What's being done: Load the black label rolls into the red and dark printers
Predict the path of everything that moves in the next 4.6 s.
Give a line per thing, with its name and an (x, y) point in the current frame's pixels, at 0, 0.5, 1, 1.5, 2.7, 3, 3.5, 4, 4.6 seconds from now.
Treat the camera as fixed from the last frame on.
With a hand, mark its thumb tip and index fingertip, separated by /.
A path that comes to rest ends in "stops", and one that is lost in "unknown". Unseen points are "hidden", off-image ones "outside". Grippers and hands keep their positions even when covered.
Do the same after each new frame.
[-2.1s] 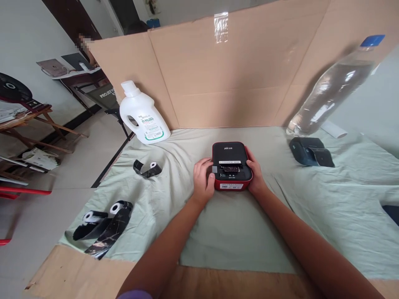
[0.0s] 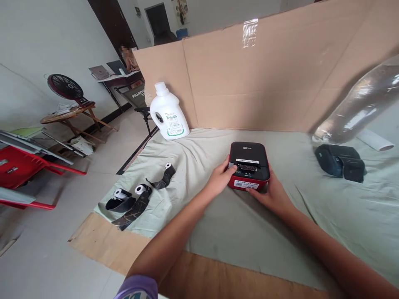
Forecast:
red and black label printer: (249, 167) (210, 154) (211, 155) (209, 153) (208, 158) stops
left hand: (235, 165)/(236, 156) (197, 154)/(198, 148) (215, 149)/(214, 150) (209, 151)/(203, 145) (194, 149)/(199, 137) (196, 156)/(203, 143) (201, 151)/(203, 151) (193, 153)/(198, 137) (194, 148)/(192, 138)
right hand: (247, 189)/(259, 160) (207, 168)/(217, 147) (216, 127)/(217, 125) (218, 124)/(216, 127) (216, 150)/(216, 135) (217, 148)/(214, 139) (220, 139)/(213, 140) (219, 149)/(215, 141) (219, 146)/(215, 142)

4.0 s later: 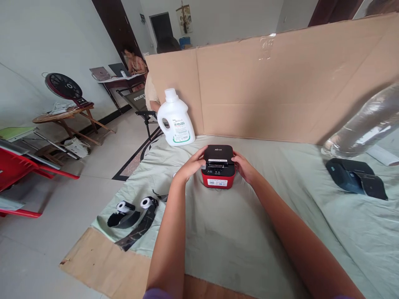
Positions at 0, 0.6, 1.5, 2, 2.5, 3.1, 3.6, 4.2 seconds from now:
red and black label printer: (219, 167) (219, 166) (219, 166) (184, 143) (182, 146) (180, 150) stops
small dark label printer: (351, 176) (351, 176) (351, 176) (351, 176) (351, 176) (350, 177) (332, 176) (261, 180)
left hand: (205, 164)/(209, 146) (206, 158)/(202, 147) (206, 156)/(210, 160) (173, 139)/(177, 139) unknown
right hand: (231, 159)/(225, 150) (232, 157)/(226, 151) (225, 183)/(230, 160) unknown

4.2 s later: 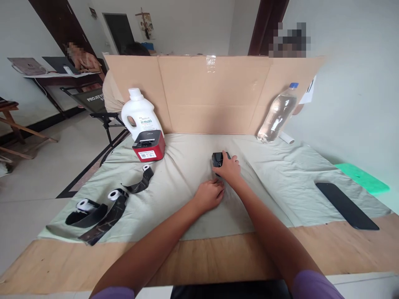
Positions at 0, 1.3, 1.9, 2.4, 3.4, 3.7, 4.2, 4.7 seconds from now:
left hand: (223, 192)/(227, 189) (216, 184)/(216, 169) (214, 175)/(213, 161) (213, 163)/(211, 164) (215, 161)/(214, 155) (215, 159)/(214, 156) (215, 159)/(214, 161) (212, 158)/(212, 161)
right hand: (214, 168)/(224, 152) (231, 172)/(229, 164) (232, 175)/(228, 164) (233, 174)/(229, 165) stops

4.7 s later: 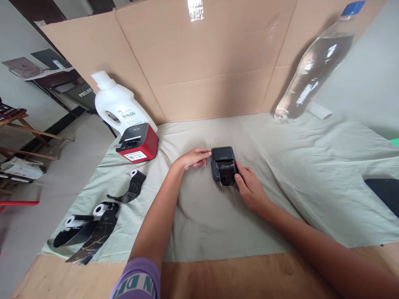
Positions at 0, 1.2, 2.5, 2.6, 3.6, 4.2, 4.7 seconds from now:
black label roll with white core: (137, 177) (137, 177) (137, 177) (137, 177) (217, 147) (220, 152) (220, 158)
black label roll with white core: (227, 173) (224, 164) (136, 197) (135, 199) (137, 197) stops
left hand: (212, 152)/(213, 156) (217, 146)/(218, 149) (145, 199)/(139, 197) (142, 201)/(135, 199) (227, 146)/(222, 146) (232, 166)/(210, 150) (230, 171)/(216, 160)
right hand: (236, 173)/(233, 161) (238, 173)/(232, 162) (239, 170)/(237, 159) (239, 170)/(236, 159) (242, 146)/(231, 142) (229, 150)/(225, 146) (225, 152)/(220, 149)

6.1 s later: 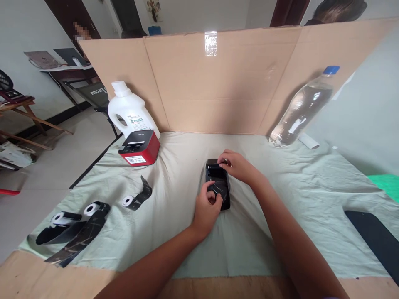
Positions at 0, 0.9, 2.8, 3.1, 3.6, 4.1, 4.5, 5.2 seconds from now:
red and black label printer: (140, 148) (140, 148) (140, 148) (144, 147) (143, 147) (211, 159) (212, 165) (214, 166)
small dark label printer: (218, 181) (215, 181) (287, 159) stops
black label roll with white core: (219, 185) (219, 188) (296, 164) stops
left hand: (221, 193)/(215, 183) (220, 194)/(217, 185) (262, 150)/(252, 143) (142, 139)/(132, 133) (127, 148)/(133, 147) (190, 165)/(190, 151) (196, 169)/(195, 157) (197, 172)/(197, 159)
right hand: (222, 164)/(219, 166) (217, 172)/(216, 163) (314, 149)/(308, 145) (231, 166)/(230, 153) (138, 158)/(153, 136) unknown

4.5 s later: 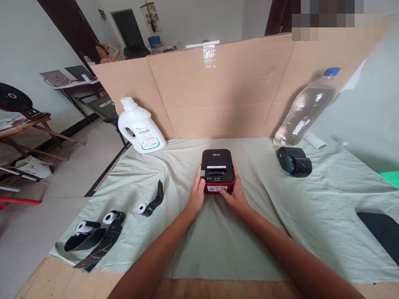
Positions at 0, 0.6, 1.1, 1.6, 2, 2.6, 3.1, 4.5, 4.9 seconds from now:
left hand: (203, 177)/(201, 165) (204, 180)/(203, 167) (204, 179)/(206, 174) (205, 178)/(205, 175) (205, 179)/(205, 175) (205, 178)/(205, 175) (204, 177)/(204, 175) (203, 178)/(205, 173) (203, 179)/(204, 170)
right hand: (219, 187)/(234, 165) (219, 187)/(235, 164) (219, 187)/(232, 166) (219, 187)/(232, 166) (219, 187)/(232, 166) (218, 188)/(231, 165) (218, 188)/(231, 166) (227, 182)/(231, 164) (221, 162)/(216, 162)

